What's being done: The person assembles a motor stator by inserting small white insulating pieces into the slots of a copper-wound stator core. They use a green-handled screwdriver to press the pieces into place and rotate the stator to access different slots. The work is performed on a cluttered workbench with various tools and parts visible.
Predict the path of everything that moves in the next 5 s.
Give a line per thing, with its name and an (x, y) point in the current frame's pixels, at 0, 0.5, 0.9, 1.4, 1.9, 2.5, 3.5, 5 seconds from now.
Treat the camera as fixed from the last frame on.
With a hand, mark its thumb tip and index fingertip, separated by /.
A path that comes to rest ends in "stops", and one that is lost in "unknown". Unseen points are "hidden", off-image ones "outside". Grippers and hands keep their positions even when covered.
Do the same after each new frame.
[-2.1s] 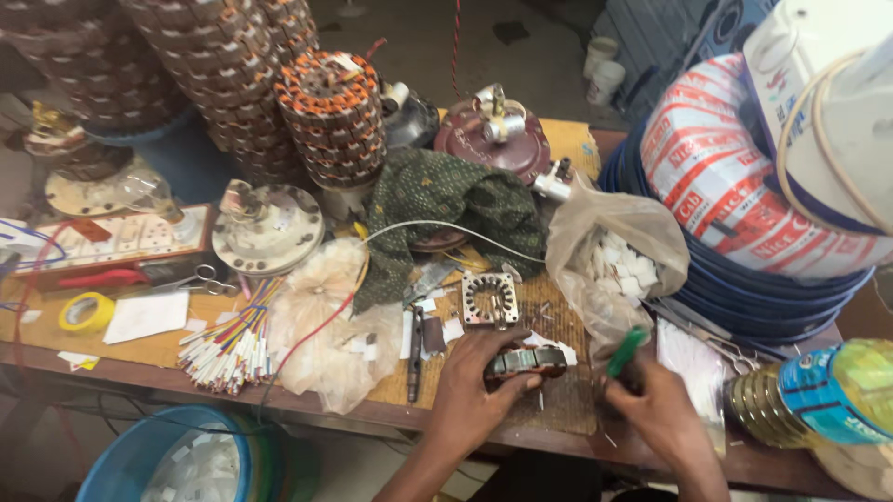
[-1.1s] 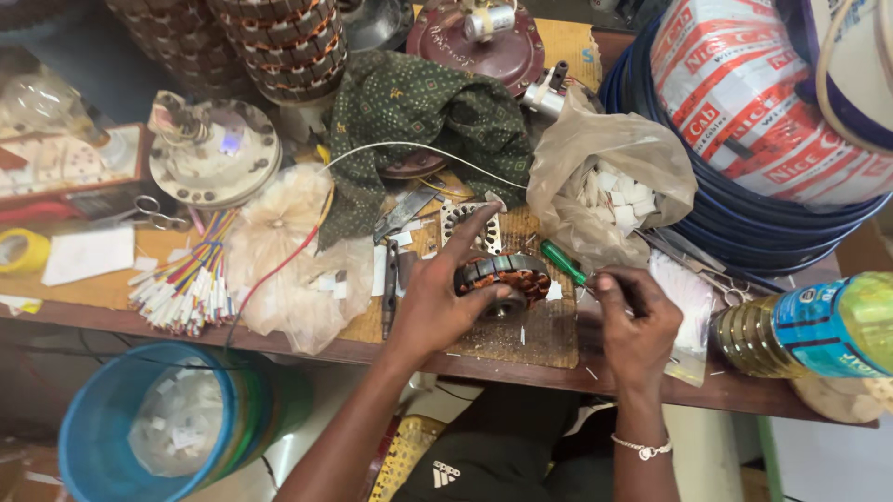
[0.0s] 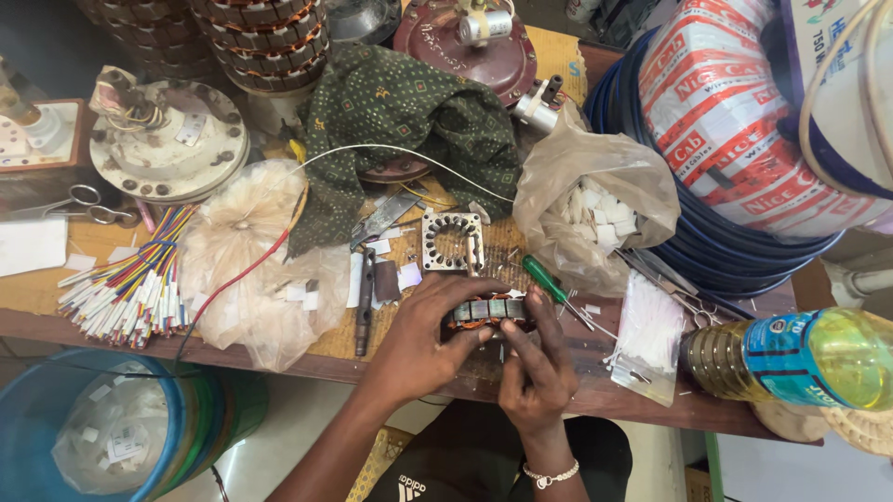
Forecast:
copper-wound stator with shaft: (488, 315) (498, 315) (491, 303) (479, 298) stops
small white insulating piece: hidden hidden hidden hidden hidden hidden (550, 325) (496, 395)
left hand: (486, 337)/(494, 285) (489, 337)/(506, 288) (492, 320)/(501, 278) (480, 304)/(486, 242) (384, 296)/(370, 244) (377, 361)/(384, 338) (467, 409)/(474, 379) (483, 403)/(482, 403)
right hand: (521, 342)/(508, 320) (525, 322)/(525, 328) (518, 321)/(515, 311) (583, 358)/(567, 338) (525, 315)/(525, 289) (553, 307)/(556, 295) (559, 328)/(560, 308) (504, 402)/(508, 385)

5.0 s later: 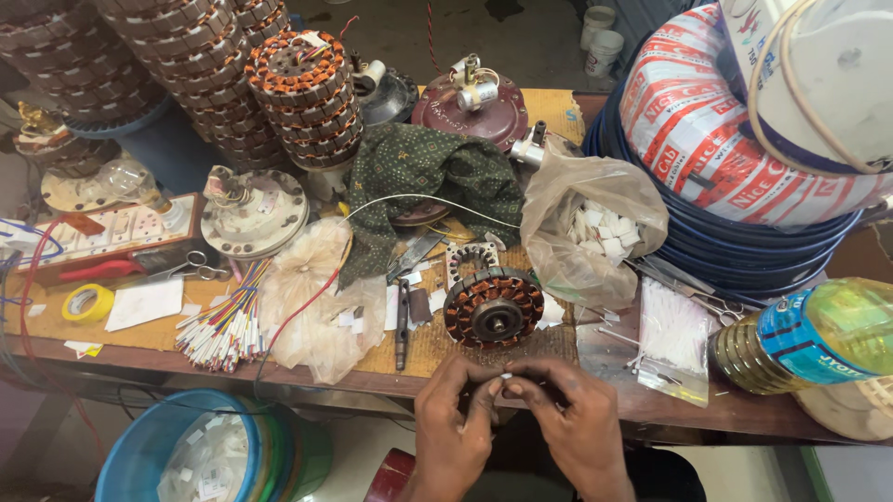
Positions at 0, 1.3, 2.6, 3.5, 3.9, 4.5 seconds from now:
copper-wound stator with shaft: (493, 307) (493, 307) (493, 307) (502, 307) (514, 310) (521, 326)
small white insulating piece: (507, 376) (497, 377) (512, 389) (566, 316) (532, 300) (540, 326)
left hand: (494, 383)/(494, 383) (488, 384)/(487, 377) (497, 386)/(505, 358) (494, 315)/(476, 264) (511, 331)/(493, 257) (511, 339)/(516, 286)
right hand: (515, 384)/(518, 369) (507, 387)/(508, 375) (530, 395)/(534, 387) (569, 319)/(578, 315) (544, 298)/(550, 294) (549, 324)/(555, 324)

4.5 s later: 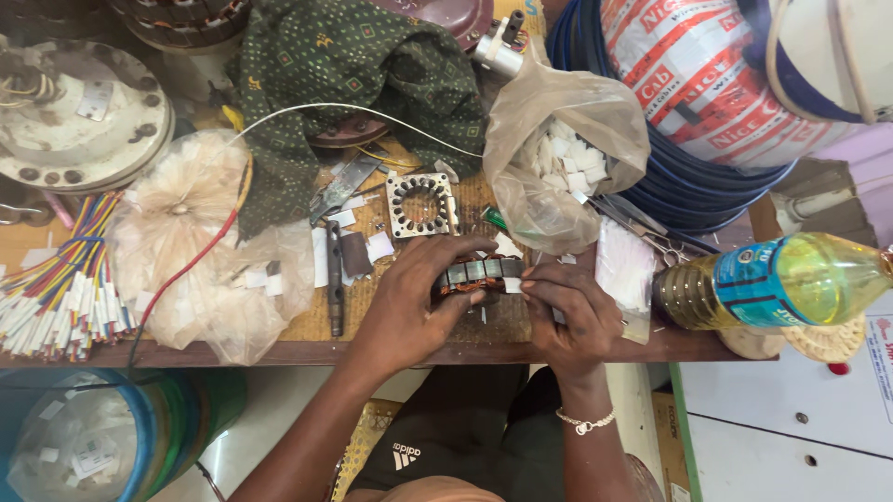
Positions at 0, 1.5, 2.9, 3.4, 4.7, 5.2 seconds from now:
copper-wound stator with shaft: (477, 275) (484, 277) (499, 281) (503, 279) (474, 318) (473, 319)
small white insulating piece: (512, 284) (502, 291) (517, 293) (510, 294) (484, 335) (481, 334)
left hand: (476, 301)/(486, 237) (486, 296)/(485, 255) (503, 306)/(489, 272) (493, 307)/(492, 267) (489, 338)/(459, 292) (485, 334)/(456, 298)
right hand: (521, 282)/(532, 284) (511, 292)/(518, 286) (530, 307)/(522, 295) (516, 297)/(515, 299) (490, 337)/(497, 289) (492, 331)/(496, 293)

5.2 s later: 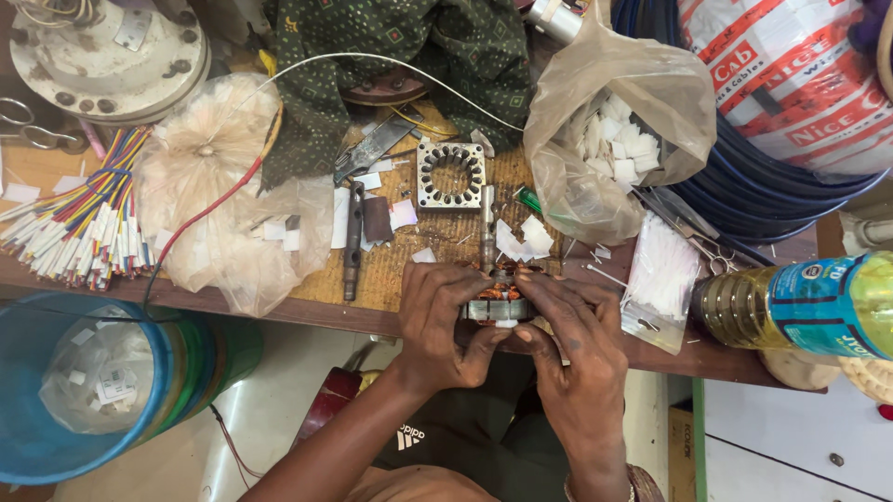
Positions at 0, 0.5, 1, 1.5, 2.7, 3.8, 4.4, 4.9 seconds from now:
copper-wound stator with shaft: (498, 307) (497, 308) (490, 258) (462, 230) stops
small white insulating piece: hidden hidden hidden (535, 244) (543, 282) (532, 344) (535, 348) (537, 352)
left hand: (510, 324)/(483, 281) (512, 321)/(482, 285) (472, 278)/(478, 230) (469, 237)/(469, 184) (433, 289)/(433, 246) (518, 346)/(517, 343) (535, 355)/(531, 333) (521, 359)/(535, 336)
right hand: (518, 322)/(527, 282) (517, 321)/(524, 283) (625, 266)/(617, 255) (541, 255)/(542, 230) (541, 292)/(548, 272) (539, 345)/(543, 332) (548, 348)/(549, 339) (535, 352)/(555, 343)

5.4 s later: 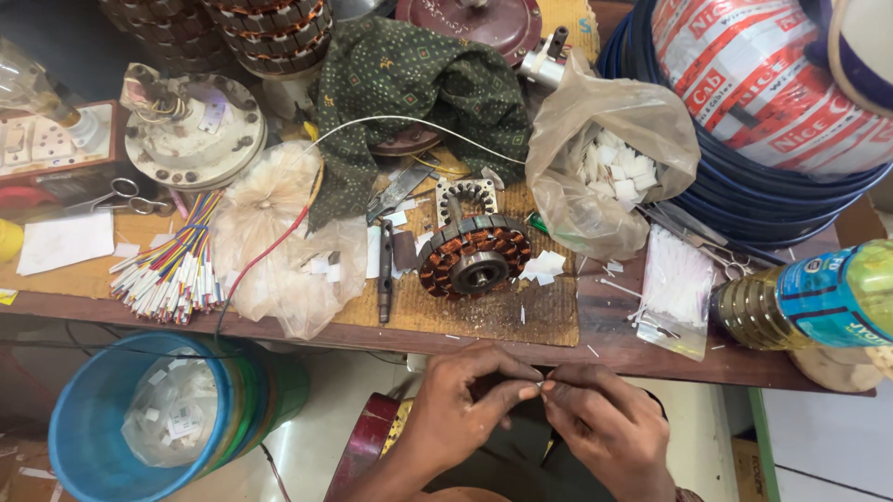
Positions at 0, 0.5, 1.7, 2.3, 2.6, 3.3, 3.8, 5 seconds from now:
copper-wound stator with shaft: (473, 257) (473, 257) (473, 257) (487, 251) (484, 272) (477, 282) (482, 275) (488, 275)
small white insulating piece: (541, 383) (544, 385) (528, 417) (613, 313) (515, 308) (502, 323) (501, 308) (510, 286)
left hand: (530, 393)/(530, 380) (527, 383)/(522, 377) (533, 423)/(528, 406) (500, 265)/(488, 209) (490, 287)/(494, 247) (487, 300)/(479, 248) (498, 293)/(500, 235) (491, 291)/(500, 250)
right hand: (547, 394)/(555, 384) (551, 391)/(559, 376) (537, 410)/(538, 408) (613, 316)/(627, 312) (527, 308)/(537, 309) (510, 317)/(522, 326) (501, 303)/(516, 306) (520, 285)/(527, 282)

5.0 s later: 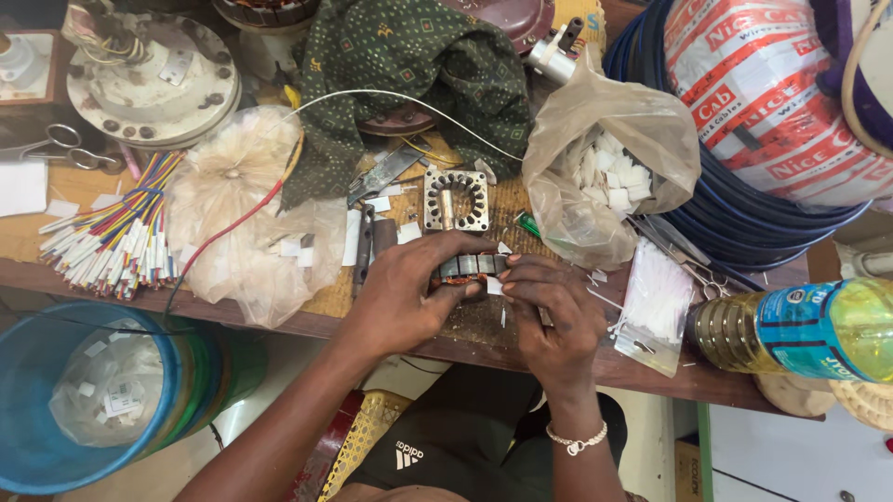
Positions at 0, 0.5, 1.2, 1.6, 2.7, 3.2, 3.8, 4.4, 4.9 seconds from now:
copper-wound stator with shaft: (467, 269) (471, 272) (464, 274) (466, 274) (473, 278) (472, 281) (461, 291) (459, 309) (454, 312)
small white insulating piece: (495, 286) (485, 285) (478, 287) (476, 285) (481, 288) (469, 293) (466, 307) (459, 326) (459, 327)
left hand: (475, 290)/(488, 246) (471, 294)/(485, 247) (465, 296)/(479, 247) (465, 294)/(475, 243) (459, 302)/(476, 249) (463, 304)/(479, 253) (460, 322)/(440, 256) (466, 329)/(447, 281) (464, 330)/(446, 285)
right hand: (505, 286)/(515, 284) (500, 291)/(508, 287) (494, 295)/(497, 290) (493, 297)/(488, 291) (487, 303)/(484, 290) (482, 299)/(478, 292) (476, 314)/(487, 270) (468, 334)/(479, 281) (469, 335)/(478, 282)

